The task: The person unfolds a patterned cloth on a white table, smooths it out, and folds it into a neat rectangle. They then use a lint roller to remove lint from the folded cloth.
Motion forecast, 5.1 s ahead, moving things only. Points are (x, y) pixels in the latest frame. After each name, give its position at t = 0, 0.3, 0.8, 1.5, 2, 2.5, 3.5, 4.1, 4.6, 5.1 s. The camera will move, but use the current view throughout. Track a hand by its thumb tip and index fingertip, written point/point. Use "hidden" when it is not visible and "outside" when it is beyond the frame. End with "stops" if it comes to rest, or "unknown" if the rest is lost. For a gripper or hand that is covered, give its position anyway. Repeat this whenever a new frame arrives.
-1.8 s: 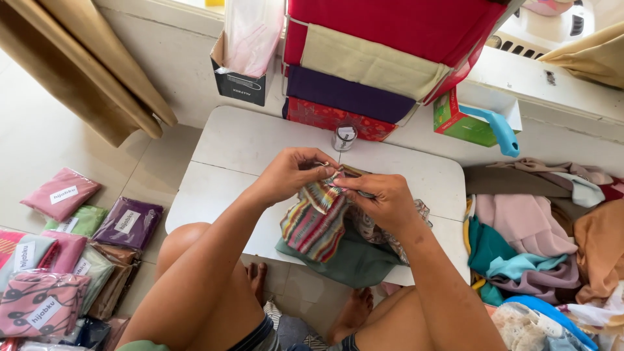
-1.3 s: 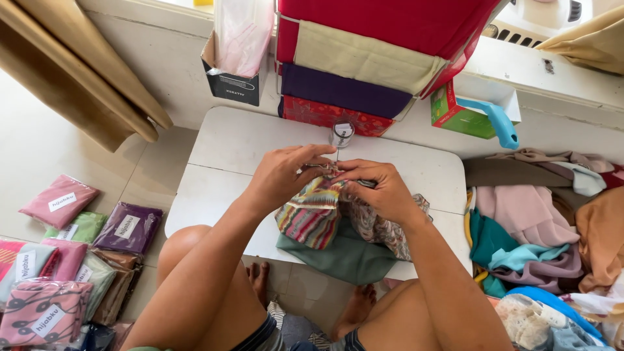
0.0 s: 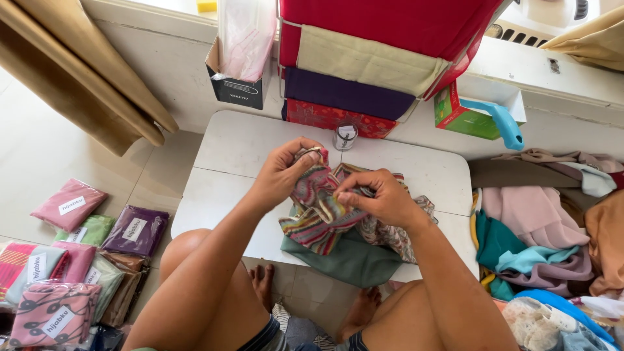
green scarf with striped and patterned borders: (343, 224) (345, 227) (341, 219) (335, 217) (339, 227) (341, 227) (348, 226) (339, 232) (328, 220) (328, 222)
left hand: (316, 158)/(324, 156) (322, 173)/(334, 177) (293, 177)/(295, 139) (264, 156)/(269, 147) (328, 176)/(330, 189) (317, 191)/(314, 195) (321, 175)/(314, 194) (320, 187)/(322, 168) (268, 143)/(265, 132) (251, 123)/(259, 125)
right hand: (341, 196)/(340, 198) (328, 203)/(326, 199) (350, 177)/(349, 173) (344, 201)/(341, 196) (329, 193)/(325, 196) (326, 193)/(322, 193) (340, 199)/(335, 192) (339, 202)/(337, 197) (347, 202)/(347, 201) (350, 207)/(346, 205)

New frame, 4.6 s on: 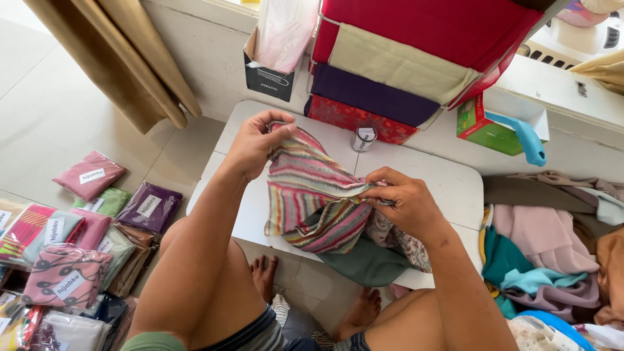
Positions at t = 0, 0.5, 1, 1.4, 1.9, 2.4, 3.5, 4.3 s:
green scarf with striped and patterned borders: (343, 214) (342, 216) (354, 222) (357, 231) (361, 221) (368, 214) (358, 225) (359, 226)
left hand: (293, 133)/(291, 122) (279, 111)/(286, 114) (303, 177)/(304, 146) (345, 190)/(344, 170) (324, 158)/(313, 169) (283, 145)/(279, 153) (352, 179)/(354, 173) (366, 199)/(370, 194)
right hand: (365, 199)/(364, 198) (366, 205)/(362, 202) (382, 198)/(377, 194) (376, 227)/(370, 223) (406, 200)/(403, 194) (420, 174)/(421, 169) (360, 175)/(363, 173) (388, 182)/(411, 146)

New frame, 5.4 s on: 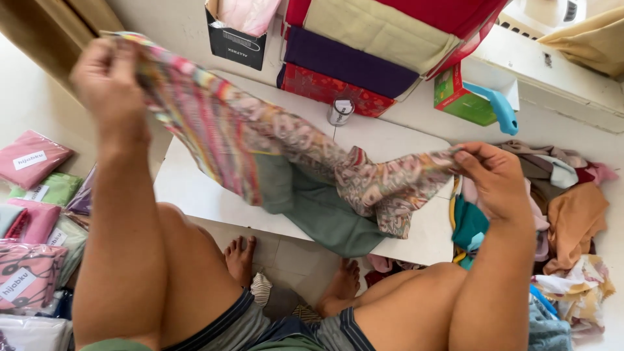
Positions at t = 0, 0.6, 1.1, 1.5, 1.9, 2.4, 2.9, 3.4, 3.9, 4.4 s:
green scarf with striped and patterned borders: (297, 171) (300, 190) (309, 213) (311, 192) (310, 199) (310, 204) (305, 206) (311, 207) (313, 207) (308, 209)
left hand: (127, 44)/(137, 54) (26, 76)/(47, 76) (46, 41)/(69, 46) (177, 79)/(180, 86) (273, 138)/(269, 138) (316, 159)/(315, 167) (315, 153)/(314, 162) (318, 167)/(319, 160) (319, 159)/(322, 156) (325, 173)/(321, 161)
right hand: (462, 158)/(455, 151) (596, 194)/(586, 182) (600, 167)/(588, 162) (510, 154)/(512, 147) (417, 150)/(418, 144) (387, 149)/(374, 155) (365, 154)/(363, 163) (356, 152)/(351, 155) (338, 158)/(334, 160) (346, 155)/(325, 164)

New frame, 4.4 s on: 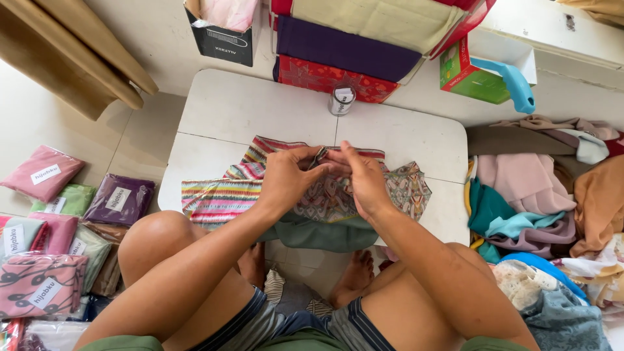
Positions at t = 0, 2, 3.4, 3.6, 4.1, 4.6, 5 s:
green scarf with striped and patterned borders: (314, 203) (251, 127) (278, 166) (276, 163) (276, 164) (278, 162) (271, 164)
left hand: (328, 165)/(324, 153) outside (190, 134)/(189, 132) (192, 135)/(192, 133) (193, 137)/(193, 137) (202, 144)/(207, 139) (200, 143)/(206, 137)
right hand: (350, 145)/(329, 155) (499, 187)/(511, 173) (366, 195)/(372, 181) (357, 211)/(359, 202) (349, 200)/(351, 192) (330, 209)/(332, 184) (306, 218)/(303, 192)

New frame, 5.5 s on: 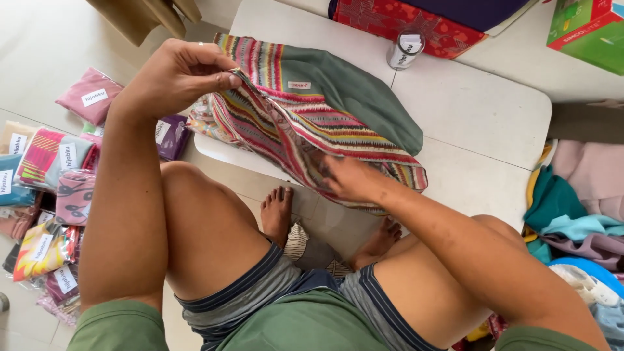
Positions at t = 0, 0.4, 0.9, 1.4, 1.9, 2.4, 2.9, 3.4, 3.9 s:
green scarf with striped and patterned borders: (312, 122) (323, 123) (327, 121) (324, 122) (297, 119) (294, 120) (295, 122) (302, 110) (291, 126)
left hand: (235, 83)/(239, 79) (253, 108)/(258, 103) (246, 111)/(250, 107) (237, 76)/(238, 70) outside outside outside outside outside
right hand: (327, 181)/(326, 166) (301, 163)/(308, 146) (298, 168)/(307, 124) (295, 175)/(301, 164) (340, 205)/(352, 198) (415, 220)/(426, 213) (461, 235)/(472, 229) (494, 192)/(507, 178) (464, 274)/(480, 256)

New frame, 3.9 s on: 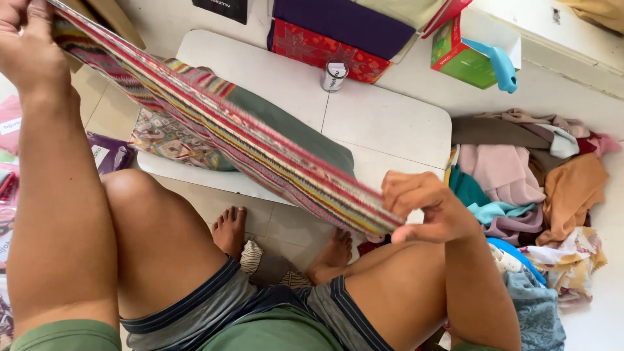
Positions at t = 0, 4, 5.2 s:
green scarf with striped and patterned borders: (239, 132) (285, 45) (269, 46)
right hand: (393, 241)/(404, 226) (376, 121)/(387, 91) (406, 124)/(420, 96)

